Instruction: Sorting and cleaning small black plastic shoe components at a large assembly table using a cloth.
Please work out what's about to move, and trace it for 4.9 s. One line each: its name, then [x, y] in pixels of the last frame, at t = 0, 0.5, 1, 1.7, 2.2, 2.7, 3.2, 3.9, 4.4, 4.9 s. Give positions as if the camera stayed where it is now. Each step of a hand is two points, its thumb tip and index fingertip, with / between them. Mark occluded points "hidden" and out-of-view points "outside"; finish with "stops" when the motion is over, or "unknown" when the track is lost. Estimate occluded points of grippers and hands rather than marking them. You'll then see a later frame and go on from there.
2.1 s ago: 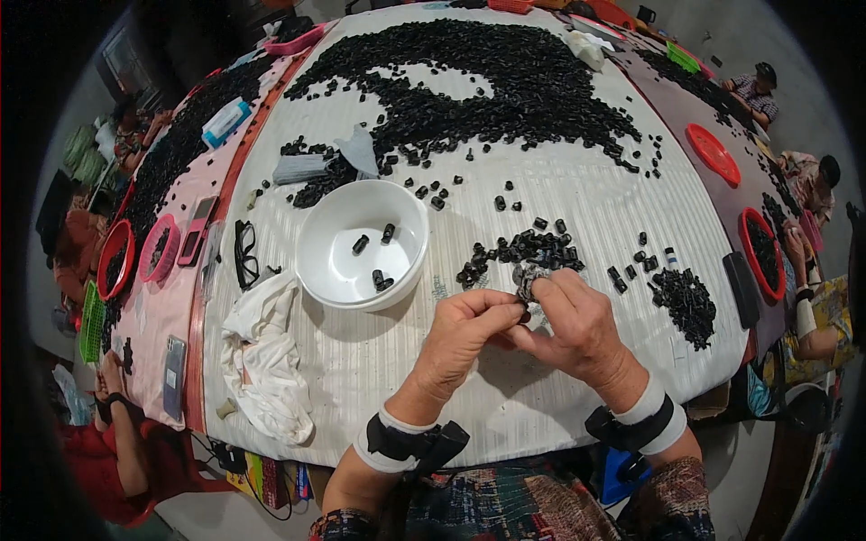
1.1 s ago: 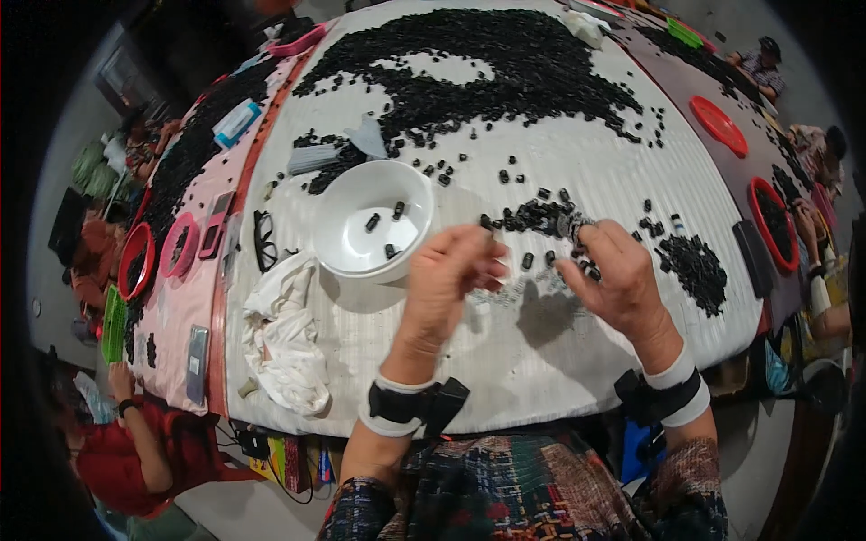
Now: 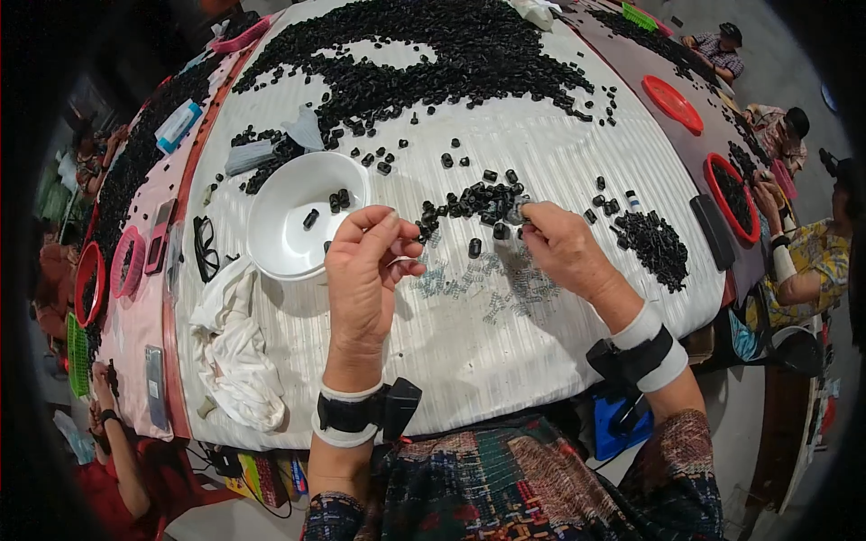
small grey cloth: [518, 211] [505, 208] [506, 214] [463, 230] [460, 207] [477, 232] [492, 207] [505, 204] [488, 222] [483, 223]
small black plastic component: [475, 249] [475, 249] [475, 249] [468, 249] [445, 237] [431, 228] [434, 231] [468, 249] hidden hidden
left hand: [386, 218]/[387, 211] [413, 228]/[414, 225] [427, 233]/[429, 230] [427, 234]/[429, 232] [446, 241]/[450, 237] [428, 233]/[429, 226] [435, 236]/[435, 230] [471, 255]/[468, 247] [475, 260]/[475, 258] [469, 251]/[468, 255]
right hand: [528, 234]/[524, 222] [529, 222]/[519, 213] [528, 234]/[517, 223] [483, 253]/[470, 235] [480, 249]/[466, 214] [501, 249]/[485, 237] [501, 237]/[492, 214] [503, 237]/[499, 207] [488, 251]/[487, 226] [481, 248]/[478, 235]

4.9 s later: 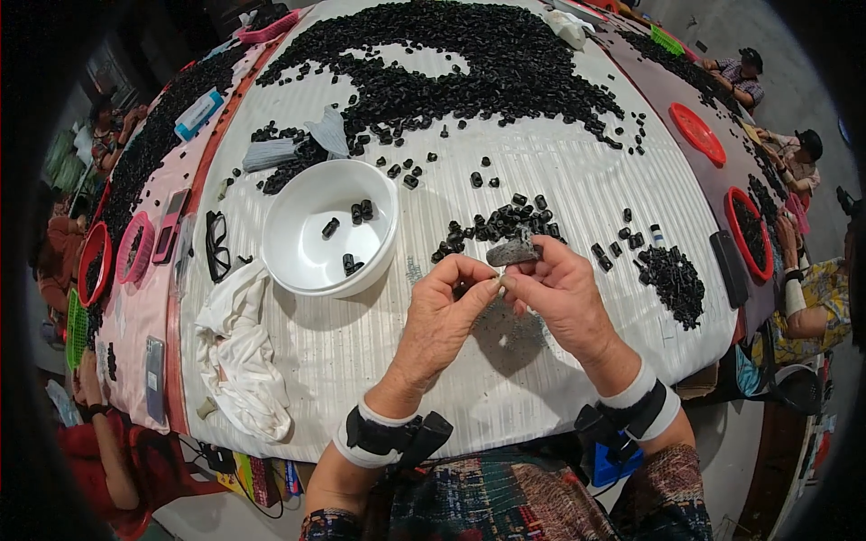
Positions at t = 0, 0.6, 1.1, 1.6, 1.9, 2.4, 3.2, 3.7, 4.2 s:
small grey cloth: [513, 250] [530, 252] [536, 252] [535, 250] [520, 262] [552, 253] [540, 246] [532, 248] [519, 253]
small black plastic component: hidden hidden [488, 282] [510, 285] [504, 286] [504, 279] [491, 268] [498, 277] [499, 278]
left hand: [496, 279]/[494, 282] [486, 275]/[489, 280] [485, 275]/[498, 276] [503, 293]/[501, 277] [500, 295]/[500, 283] [500, 290]/[499, 276] [488, 281]/[485, 267] [496, 289]/[494, 277] [496, 288]/[495, 275]
right hand: [509, 277]/[506, 262] [528, 277]/[527, 263] [533, 280]/[531, 265] [533, 282]/[539, 262] [531, 289]/[529, 272] [558, 273]/[558, 253] [555, 265]/[547, 259] [545, 272]/[540, 249] [520, 286]/[521, 258]

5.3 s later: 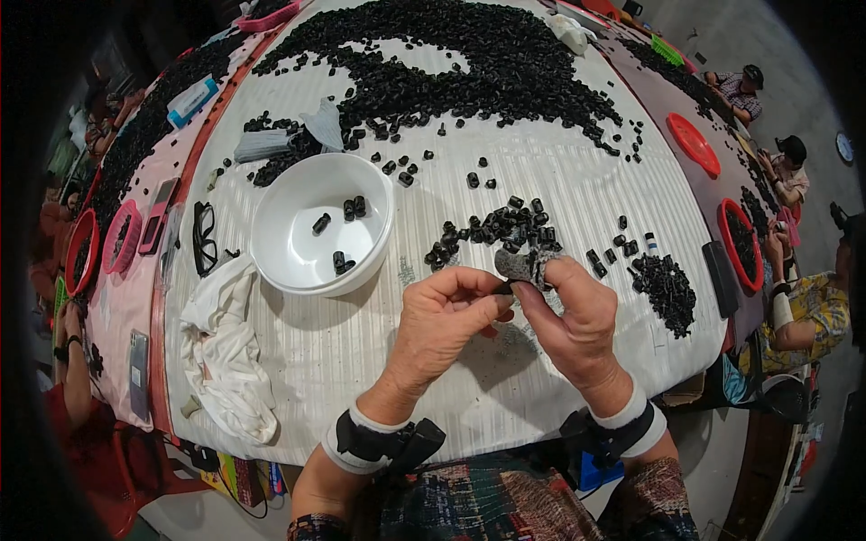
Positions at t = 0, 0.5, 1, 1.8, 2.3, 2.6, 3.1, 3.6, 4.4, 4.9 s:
small grey cloth: [524, 265] [510, 274] [504, 270] [512, 271] [510, 282] [512, 270] [514, 279] [561, 237] [476, 278] [479, 294]
small black plastic component: [503, 288] [499, 292] [500, 303] [505, 302] [503, 306] [503, 305] [504, 308] [474, 264] hidden hidden
left hand: [499, 297]/[499, 285] [495, 298]/[497, 290] [488, 295]/[492, 291] [495, 293]/[498, 296] [491, 296]/[497, 300] [494, 299]/[497, 300] [496, 296]/[499, 302] [469, 270]/[475, 274] [324, 216]/[355, 201] [352, 219]/[372, 194]
right hand: [522, 288]/[530, 276] [522, 300]/[518, 286] [492, 322]/[506, 285] [503, 312]/[515, 289] [502, 311]/[515, 301] [501, 312]/[518, 292] [505, 315]/[518, 300] [552, 283]/[566, 259] [503, 298]/[489, 280] [510, 319]/[494, 298]

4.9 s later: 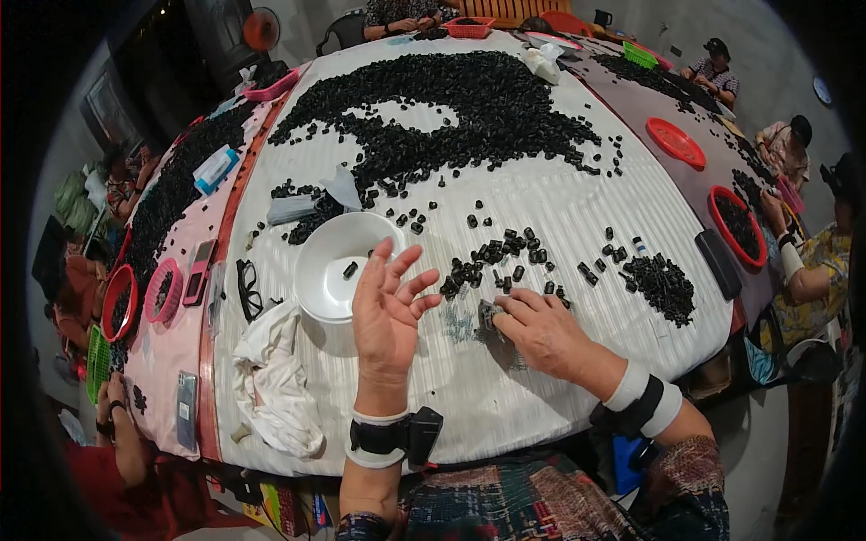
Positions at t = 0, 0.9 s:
small grey cloth: [489, 315] [482, 256]
left hand: [374, 263]/[388, 243] [455, 287]/[460, 279]
right hand: [518, 334]/[501, 317] [500, 287]/[489, 269]

